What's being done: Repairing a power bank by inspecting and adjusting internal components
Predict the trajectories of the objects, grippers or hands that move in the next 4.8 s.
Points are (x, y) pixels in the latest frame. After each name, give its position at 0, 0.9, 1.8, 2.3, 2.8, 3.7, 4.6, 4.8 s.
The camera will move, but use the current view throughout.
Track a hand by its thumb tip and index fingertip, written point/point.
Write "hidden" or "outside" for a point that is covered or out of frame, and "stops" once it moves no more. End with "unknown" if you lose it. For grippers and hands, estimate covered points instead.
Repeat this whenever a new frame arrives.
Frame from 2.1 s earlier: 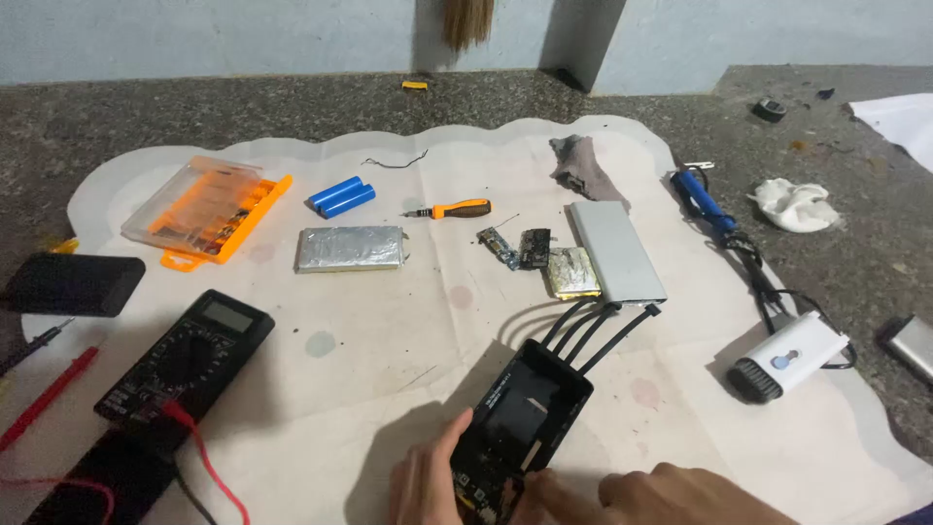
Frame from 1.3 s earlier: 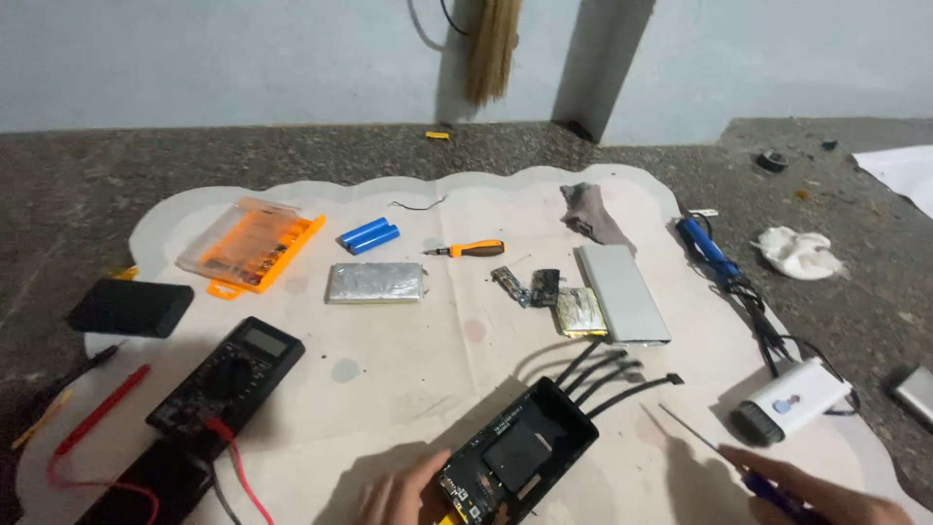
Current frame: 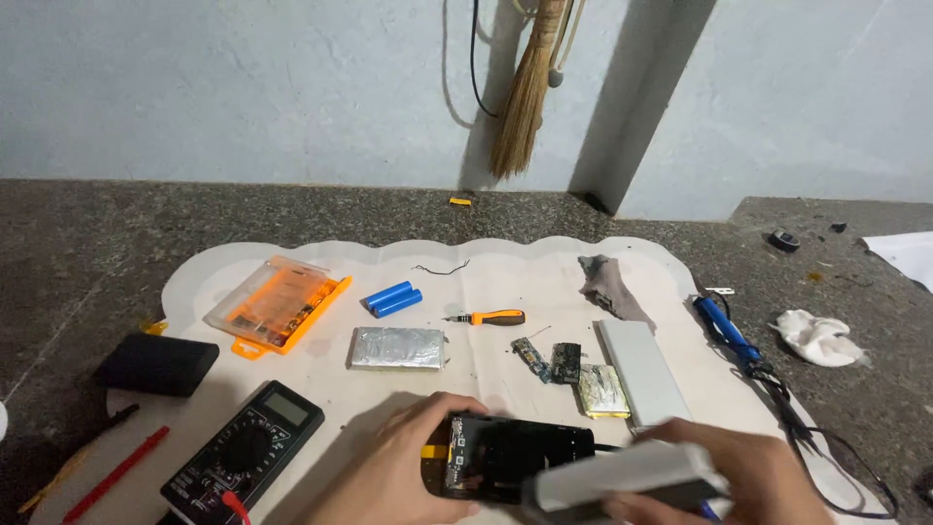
black power bank casing with built-in cables: (513, 458) (505, 467) (523, 478) (528, 464) (525, 468) (513, 423) (528, 404) (518, 432)
white handheld cleaner with black brush head: (624, 481) (494, 432) (496, 443) (511, 422) (508, 430) (560, 438) (571, 441) (582, 409)
left hand: (461, 509)/(485, 421) (470, 493)/(482, 427) (478, 508)/(480, 424) (471, 503)/(467, 414) (489, 508)/(460, 434) (532, 506)/(465, 440) (511, 473)/(472, 450) (507, 491)/(464, 430)
right hand: (607, 501)/(617, 473) (474, 457)/(512, 426) (473, 458)/(537, 430) (486, 423)/(555, 406) (484, 432)/(542, 417) (555, 417)/(584, 438) (569, 416)/(604, 486) (574, 395)/(586, 412)

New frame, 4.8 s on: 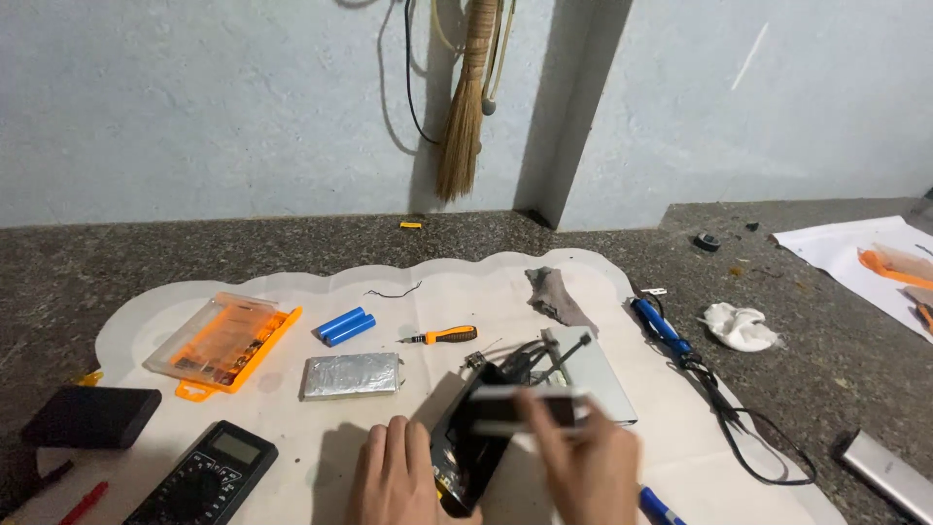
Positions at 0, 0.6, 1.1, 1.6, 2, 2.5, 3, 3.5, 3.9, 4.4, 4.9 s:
black power bank casing with built-in cables: (475, 445) (467, 437) (469, 414) (457, 429) (447, 430) (449, 429) (456, 427) (457, 425) (474, 430) (466, 446) (462, 450)
white handheld cleaner with black brush head: (525, 413) (541, 443) (489, 441) (492, 450) (477, 443) (476, 444) (477, 455) (476, 451) (476, 472) (509, 449) (502, 449)
left hand: (469, 504)/(422, 449) (477, 473)/(417, 457) (425, 420)/(417, 453) (477, 476)/(426, 430) (452, 485)/(434, 420) (442, 486)/(438, 416) (447, 483)/(435, 409) (454, 474)/(426, 427) (435, 464)/(450, 426) (467, 471)/(451, 434) (455, 460)/(451, 438)
right hand: (522, 400)/(536, 416) (538, 461)/(557, 442) (483, 468)/(495, 422) (491, 471)/(497, 439) (480, 471)/(484, 429) (469, 472)/(493, 436) (474, 483)/(472, 433) (474, 476)/(487, 444) (506, 486)/(497, 466) (526, 455)/(528, 444) (532, 444)/(520, 437)

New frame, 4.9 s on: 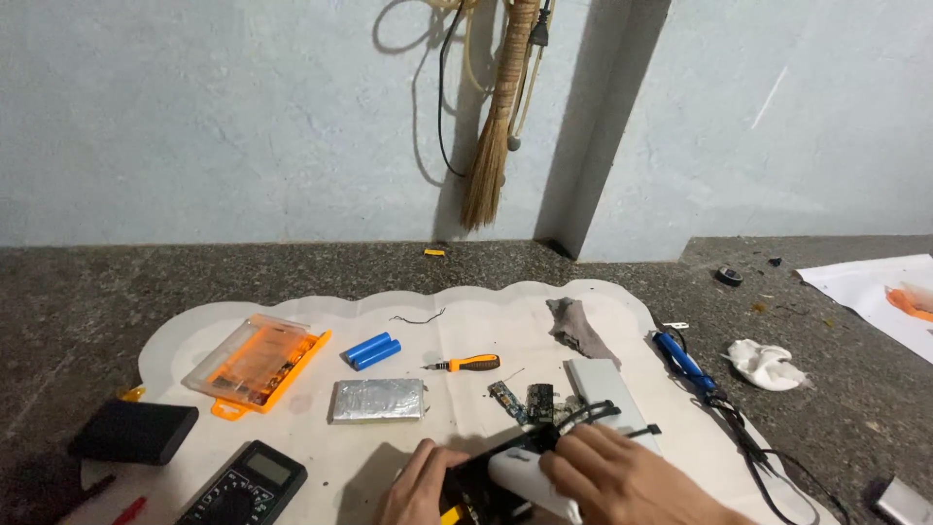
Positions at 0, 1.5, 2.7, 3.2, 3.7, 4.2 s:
black power bank casing with built-in cables: (484, 478) (483, 458) (458, 489) (471, 473) (466, 474) (464, 484)
white handheld cleaner with black brush head: (528, 478) (758, 498) hidden hidden hidden hidden
left hand: (478, 489)/(474, 466) (470, 504)/(438, 418) (439, 459)/(436, 436) (454, 446)/(443, 437) (450, 445)/(444, 439) (443, 439)/(448, 440)
right hand: (558, 474)/(546, 467) (615, 496)/(611, 476) (463, 452)/(469, 448) (476, 433)/(479, 435) (478, 439)/(475, 439) (478, 430)/(479, 444)

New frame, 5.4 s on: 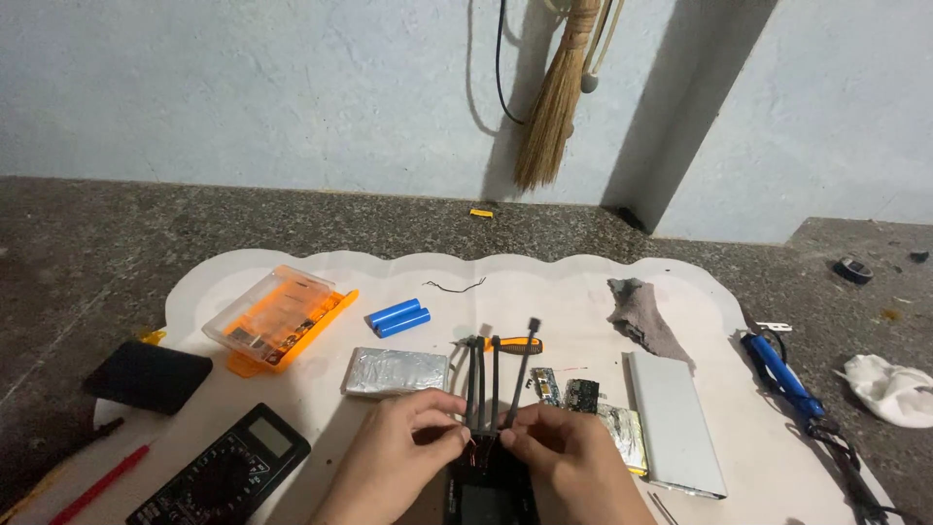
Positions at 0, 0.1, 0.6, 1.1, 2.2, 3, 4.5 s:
black power bank casing with built-in cables: (490, 486) (489, 486) (483, 484) (484, 480) (495, 480) (496, 472) (491, 463)
left hand: (466, 434)/(470, 414) (466, 434)/(469, 410) (468, 436)/(473, 415) (472, 441)/(471, 379) (489, 433)/(488, 390) (481, 432)/(494, 408) (471, 415)/(488, 396)
right hand: (503, 433)/(503, 444) (503, 433)/(504, 443) (507, 433)/(507, 432) (511, 420)/(509, 424) (512, 436)/(510, 419) (520, 433)/(503, 409) (519, 417)/(512, 409)

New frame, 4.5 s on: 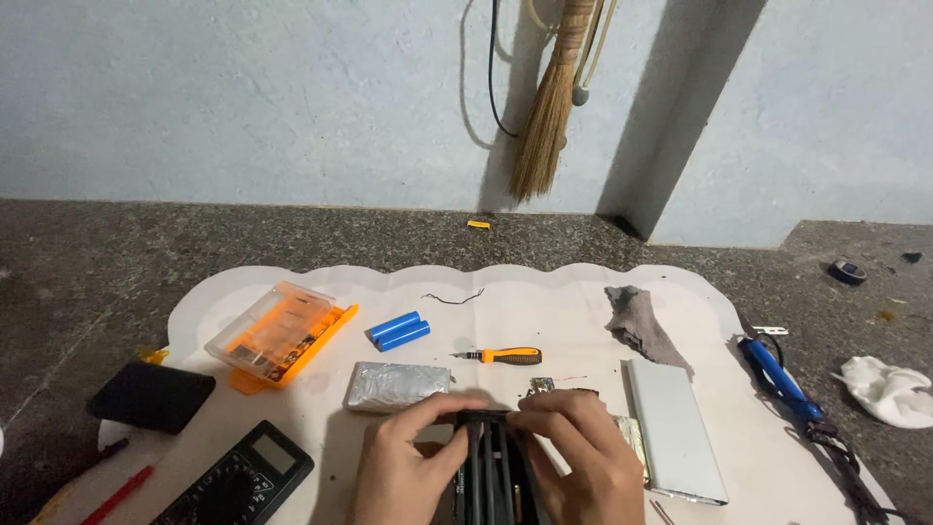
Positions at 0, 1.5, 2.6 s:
left hand: (472, 426)/(488, 407) (472, 431)/(480, 426) (492, 441)/(503, 424)

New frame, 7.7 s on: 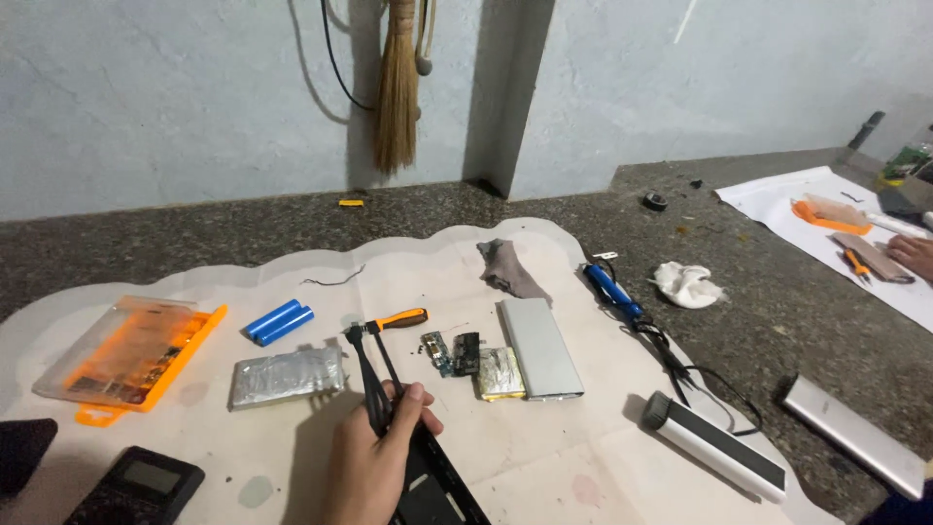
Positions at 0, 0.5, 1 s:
black power bank casing with built-in cables: (432, 489) (410, 477) (414, 468)
left hand: (414, 386)/(433, 419) (410, 395)/(423, 389) (399, 382)/(416, 392)

